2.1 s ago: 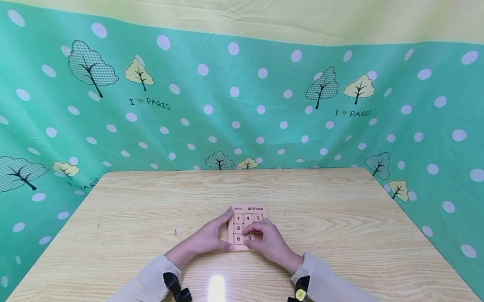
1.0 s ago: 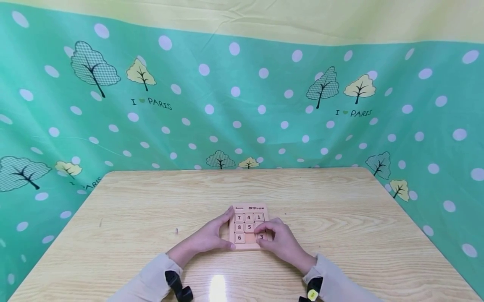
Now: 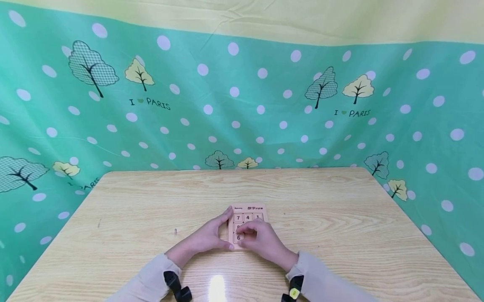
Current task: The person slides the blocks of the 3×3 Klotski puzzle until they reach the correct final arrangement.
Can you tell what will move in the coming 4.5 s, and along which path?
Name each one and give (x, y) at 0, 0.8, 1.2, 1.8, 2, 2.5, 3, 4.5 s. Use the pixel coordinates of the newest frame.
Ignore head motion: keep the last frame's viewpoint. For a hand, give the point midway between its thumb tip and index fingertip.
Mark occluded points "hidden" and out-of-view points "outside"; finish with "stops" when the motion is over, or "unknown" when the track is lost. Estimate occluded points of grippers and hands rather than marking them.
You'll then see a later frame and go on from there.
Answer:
wooden number 6 tile: (238, 238) (239, 238) (239, 237) (239, 237) (242, 238) (250, 237) hidden hidden

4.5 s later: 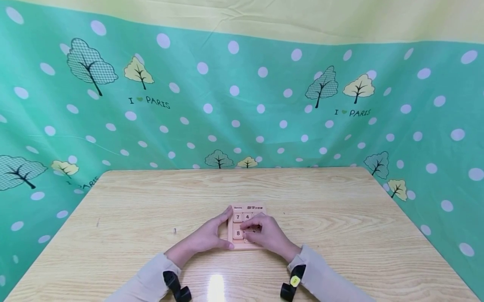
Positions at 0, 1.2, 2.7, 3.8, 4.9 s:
wooden number 7 tile: (237, 217) (238, 217) (238, 227) stops
right hand: (239, 233) (239, 221) (239, 226) (248, 218) (239, 218)

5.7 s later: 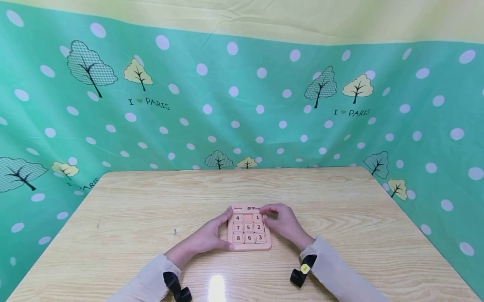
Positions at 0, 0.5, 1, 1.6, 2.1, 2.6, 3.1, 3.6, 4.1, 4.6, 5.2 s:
wooden number 1 tile: (258, 217) (257, 217) (250, 218) stops
wooden number 2 tile: (259, 227) (259, 227) (259, 227) (259, 227) (259, 227) (259, 227) (258, 227) (258, 224) (258, 218) stops
right hand: (259, 218) (258, 218) (251, 218) (252, 220) (258, 226) (258, 227) (257, 228) (257, 225) (256, 219) (257, 225) (258, 239)

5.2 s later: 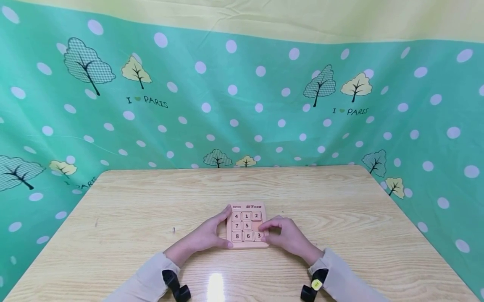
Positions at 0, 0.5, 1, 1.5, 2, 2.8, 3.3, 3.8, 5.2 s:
wooden number 3 tile: (259, 236) (258, 228) (258, 225) hidden hidden hidden hidden hidden hidden
wooden number 6 tile: (248, 236) (248, 236) (248, 236) (248, 236) (248, 235) (258, 235) stops
right hand: (257, 237) (256, 229) (254, 228) (242, 237) (239, 237) (249, 238) (240, 236) (230, 237) (235, 238)

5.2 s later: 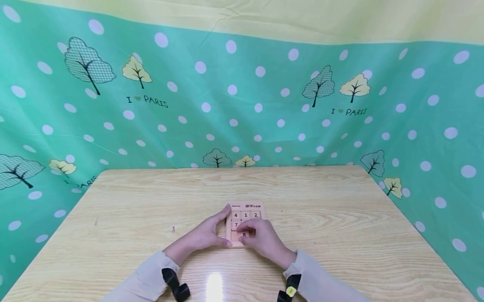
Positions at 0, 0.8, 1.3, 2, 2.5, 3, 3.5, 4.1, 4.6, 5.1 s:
wooden number 7 tile: (236, 225) (236, 225) (236, 228) (236, 236) stops
wooden number 4 tile: (236, 216) (236, 216) (236, 216) (236, 216) (236, 215) (236, 217) (236, 222) stops
right hand: (234, 237) (239, 229) (237, 229) (236, 229) (237, 217) (236, 217) (237, 222) (238, 224) (247, 217) (247, 216)

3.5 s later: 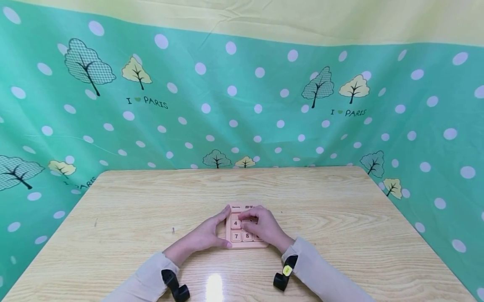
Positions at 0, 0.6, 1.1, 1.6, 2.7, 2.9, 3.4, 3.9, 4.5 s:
wooden number 1 tile: hidden hidden (246, 216) (246, 216) (236, 217) stops
right hand: (237, 223) (238, 225) (247, 218) (247, 217) (237, 217) (238, 217) (250, 216) (257, 216) (257, 217)

